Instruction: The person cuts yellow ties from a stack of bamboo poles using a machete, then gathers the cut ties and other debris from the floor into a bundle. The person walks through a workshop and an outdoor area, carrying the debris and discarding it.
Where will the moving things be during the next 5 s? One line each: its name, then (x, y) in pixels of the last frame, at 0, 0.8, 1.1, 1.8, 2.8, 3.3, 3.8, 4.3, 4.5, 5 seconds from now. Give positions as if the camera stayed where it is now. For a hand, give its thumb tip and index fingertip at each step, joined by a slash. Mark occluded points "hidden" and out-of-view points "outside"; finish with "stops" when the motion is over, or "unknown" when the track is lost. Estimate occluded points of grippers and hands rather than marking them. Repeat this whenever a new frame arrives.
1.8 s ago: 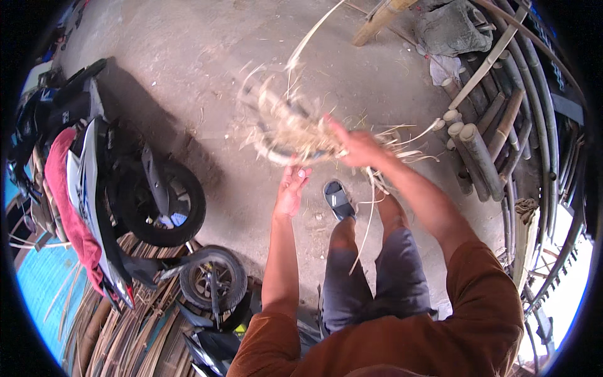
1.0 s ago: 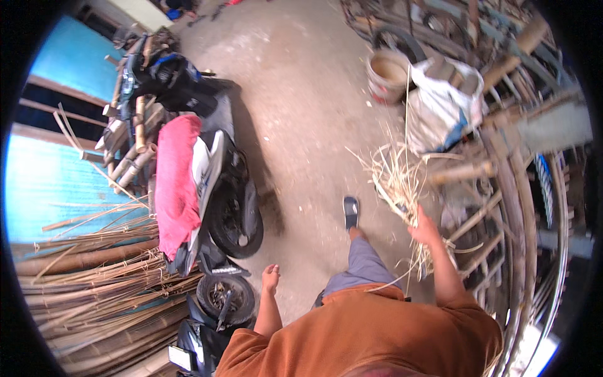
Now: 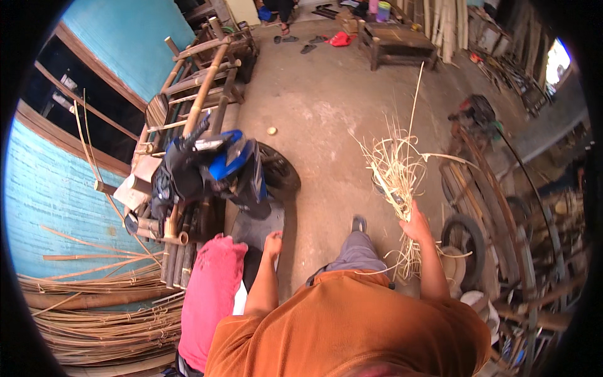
bundle of bamboo strips and cut ties: (398, 181) (305, 30) (285, 13) outside (200, 5) (179, 19) (159, 33) (142, 43) (137, 46) (127, 51)
left hand: (279, 238)/(282, 232) (269, 148)/(273, 149) (243, 68)/(244, 71) (251, 64)/(253, 62) (242, 39)/(242, 41) (210, 34)/(213, 35) (159, 12)/(158, 14) (134, 19)/(135, 17) (127, 29)/(128, 27) (112, 51)/(114, 49)
right hand: (404, 222)/(414, 200) (317, 42)/(317, 34) (295, 20)/(295, 15) (245, 0)/outside (207, 5)/(205, 6) (186, 17)/(183, 19) (166, 31)/(163, 33) (149, 41)/(146, 42) (144, 43)/(142, 45) (131, 50)/(129, 51)

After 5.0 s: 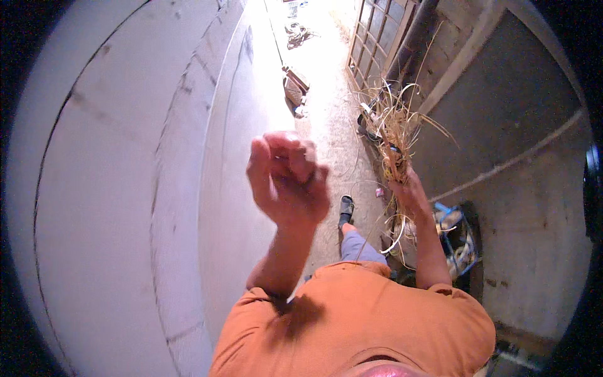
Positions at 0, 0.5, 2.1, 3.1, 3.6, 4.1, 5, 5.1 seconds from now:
bundle of bamboo strips and cut ties: (395, 138) (360, 47) outside outside outside outside outside outside
left hand: (243, 149)/(288, 143) (279, 113)/(283, 118) (292, 21)/(293, 22) (290, 7)/(290, 6) outside outside outside outside
right hand: (395, 180)/(396, 161) (365, 69)/(370, 60) outside outside outside outside outside outside

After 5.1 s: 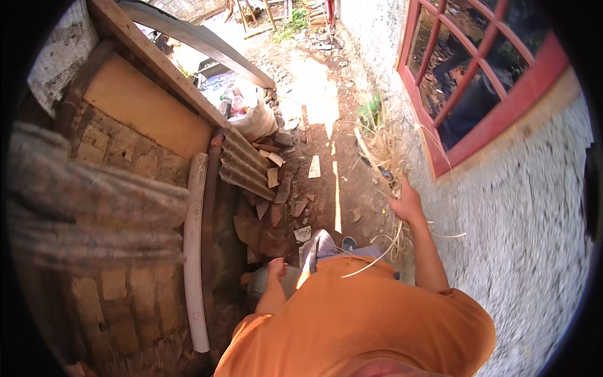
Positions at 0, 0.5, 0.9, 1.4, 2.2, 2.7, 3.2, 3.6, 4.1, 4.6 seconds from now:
bundle of bamboo strips and cut ties: (384, 153) (350, 67) (341, 30) (300, 2) outside (232, 0) outside (204, 2) outside outside
left hand: (283, 259)/(286, 259) (273, 181)/(276, 181) (270, 87)/(271, 87) (273, 91)/(276, 91) (244, 40)/(245, 41) (241, 48)/(242, 47) (206, 38)/(206, 39) (197, 45)/(199, 46) (196, 51)/(198, 50) (164, 52)/(165, 52)
right hand: (391, 195)/(403, 170) (357, 93)/(362, 79) (344, 43)/(347, 36) (311, 10)/(309, 4) (273, 2)/outside (242, 1)/outside (225, 3)/outside (207, 8)/(208, 5) (188, 6)/(189, 4) (184, 6)/(186, 4)

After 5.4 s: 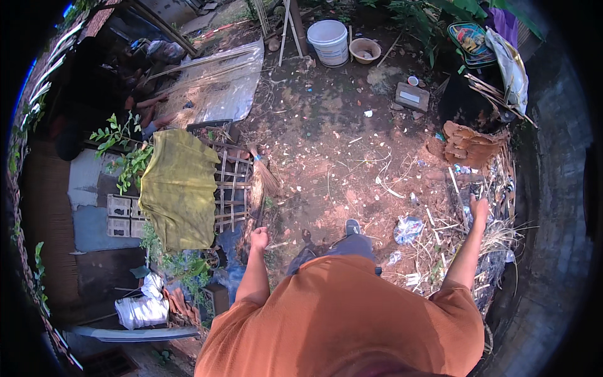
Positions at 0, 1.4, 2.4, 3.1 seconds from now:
left hand: (262, 230)/(265, 234) outside outside outside
right hand: (468, 195)/(478, 194) (290, 277)/(289, 270) (222, 347)/(224, 345) (173, 368)/(174, 366)

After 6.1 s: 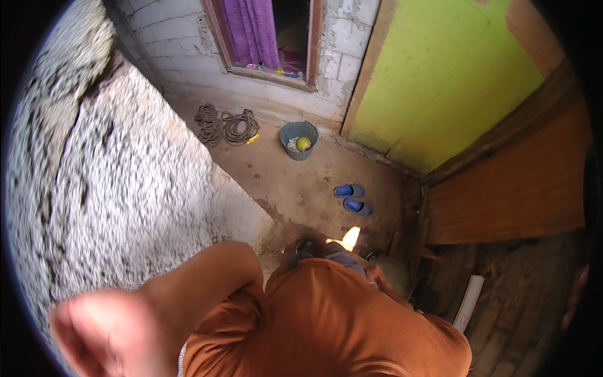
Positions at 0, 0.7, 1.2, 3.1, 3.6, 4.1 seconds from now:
right hand: (365, 270)/(363, 273) (327, 118)/(328, 120) (241, 110)/(243, 113) (121, 86)/(122, 88) (106, 83)/(108, 83) (103, 84)/(105, 84)

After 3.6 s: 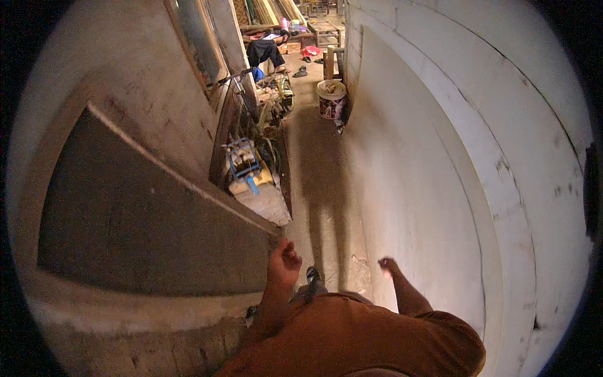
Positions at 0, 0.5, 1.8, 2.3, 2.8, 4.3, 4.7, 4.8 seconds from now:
left hand: (282, 243)/(286, 245) (288, 114)/(291, 113) (283, 26)/(283, 26) (295, 20)/(295, 20) (319, 10)/(318, 9) (387, 27)/(387, 28) (395, 34)/(395, 34) (405, 35)/(404, 36)
right hand: (377, 261)/(379, 263) (371, 210)/(374, 215) (319, 66)/(321, 69) (327, 48)/(329, 51) (329, 57)/(329, 59) (397, 42)/(396, 44) (427, 35)/(427, 36) (427, 43)/(427, 45)

